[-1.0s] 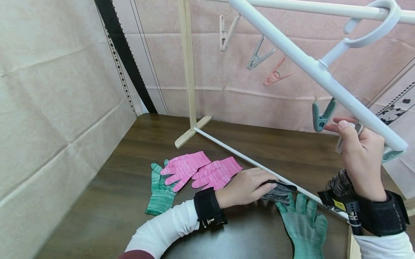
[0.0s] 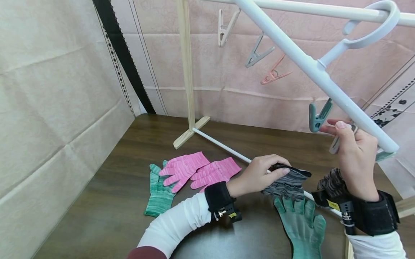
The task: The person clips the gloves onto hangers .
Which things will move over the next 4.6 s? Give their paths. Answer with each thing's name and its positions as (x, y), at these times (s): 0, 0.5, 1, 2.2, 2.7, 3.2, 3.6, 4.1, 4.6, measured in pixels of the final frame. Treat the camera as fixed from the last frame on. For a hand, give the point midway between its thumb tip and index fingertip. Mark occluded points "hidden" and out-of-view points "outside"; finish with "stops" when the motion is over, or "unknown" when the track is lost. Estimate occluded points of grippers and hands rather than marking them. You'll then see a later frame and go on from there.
black and gray knit glove: (287, 183) (296, 180) (303, 176) (309, 171) (310, 170) (307, 174) (309, 177) stops
left hand: (287, 169) (295, 163) (304, 156) (314, 149) (314, 146) (315, 151) (320, 153) (320, 150) (318, 153)
right hand: (333, 123) (330, 120) (327, 121) (325, 120) (325, 121) (322, 126) stops

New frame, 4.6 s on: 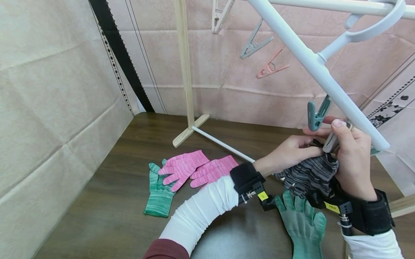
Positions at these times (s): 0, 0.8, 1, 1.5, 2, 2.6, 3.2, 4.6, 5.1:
black and gray knit glove: (313, 173) (313, 171) (313, 171) (313, 172) (314, 171) (314, 168) (316, 163) (324, 170) (324, 171)
left hand: (318, 151) (319, 145) (321, 145) (322, 145) (322, 145) (319, 144) (306, 148) (301, 202) (297, 213)
right hand: (321, 125) (322, 125) (322, 125) (324, 123) (324, 126) (320, 128) (320, 130) (321, 138) (322, 139)

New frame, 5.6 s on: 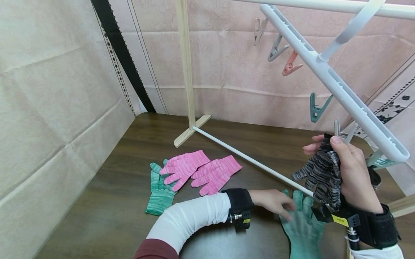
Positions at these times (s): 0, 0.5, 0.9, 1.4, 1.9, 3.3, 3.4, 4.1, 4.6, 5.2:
green glove with coated palm: (303, 224) (286, 219) (277, 212) (268, 205) (262, 203) (253, 204) (253, 205) (252, 200) (253, 200) (257, 200)
left hand: (291, 215) (277, 205) (266, 198) (256, 194) (249, 193) (270, 203) (271, 206) (264, 222) (264, 219) (265, 200)

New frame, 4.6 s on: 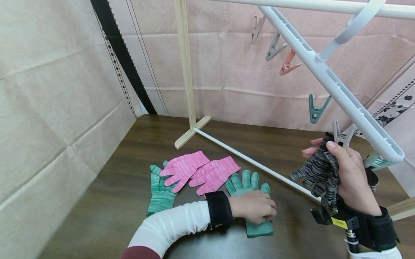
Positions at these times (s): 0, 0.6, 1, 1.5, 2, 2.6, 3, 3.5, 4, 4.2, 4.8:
green glove with coated palm: (253, 201) (257, 201) (258, 197) (259, 195) (257, 191) (256, 189) (256, 188) stops
pale blue clip hanger: (318, 65) (318, 65) (318, 65) (317, 65) (318, 66) (318, 66) (318, 66) (319, 66) (323, 69) (326, 70) (327, 71)
left hand: (265, 220) (266, 202) (268, 192) (267, 185) (258, 179) (256, 179) (255, 176) (258, 176) (257, 173) stops

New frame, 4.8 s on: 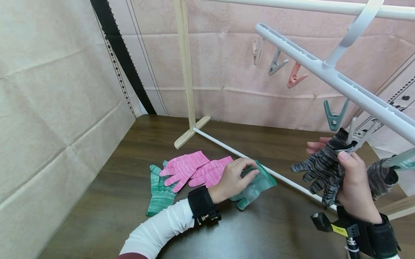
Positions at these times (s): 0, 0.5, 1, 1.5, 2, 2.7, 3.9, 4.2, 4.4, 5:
black and gray knit glove: (326, 164) (329, 163) (334, 162) (329, 161) (324, 146) stops
right hand: (326, 145) (334, 142) (347, 146) (354, 150) (357, 152) (366, 161) (342, 125) (341, 117) (342, 111) (336, 102)

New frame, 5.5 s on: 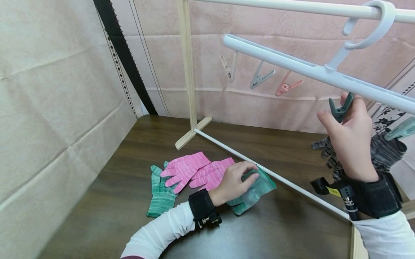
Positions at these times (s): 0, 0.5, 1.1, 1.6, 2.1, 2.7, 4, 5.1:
green glove with coated palm: (255, 189) (256, 189) (255, 190) (255, 190) (256, 190) (258, 190) (261, 188) (283, 165)
left hand: (256, 173) (257, 174) (256, 174) (256, 174) (257, 174) (259, 175) (262, 171) (285, 143)
right hand: (332, 99) (325, 99) (324, 93) (321, 95) (320, 98) (320, 106) (310, 104) (313, 103)

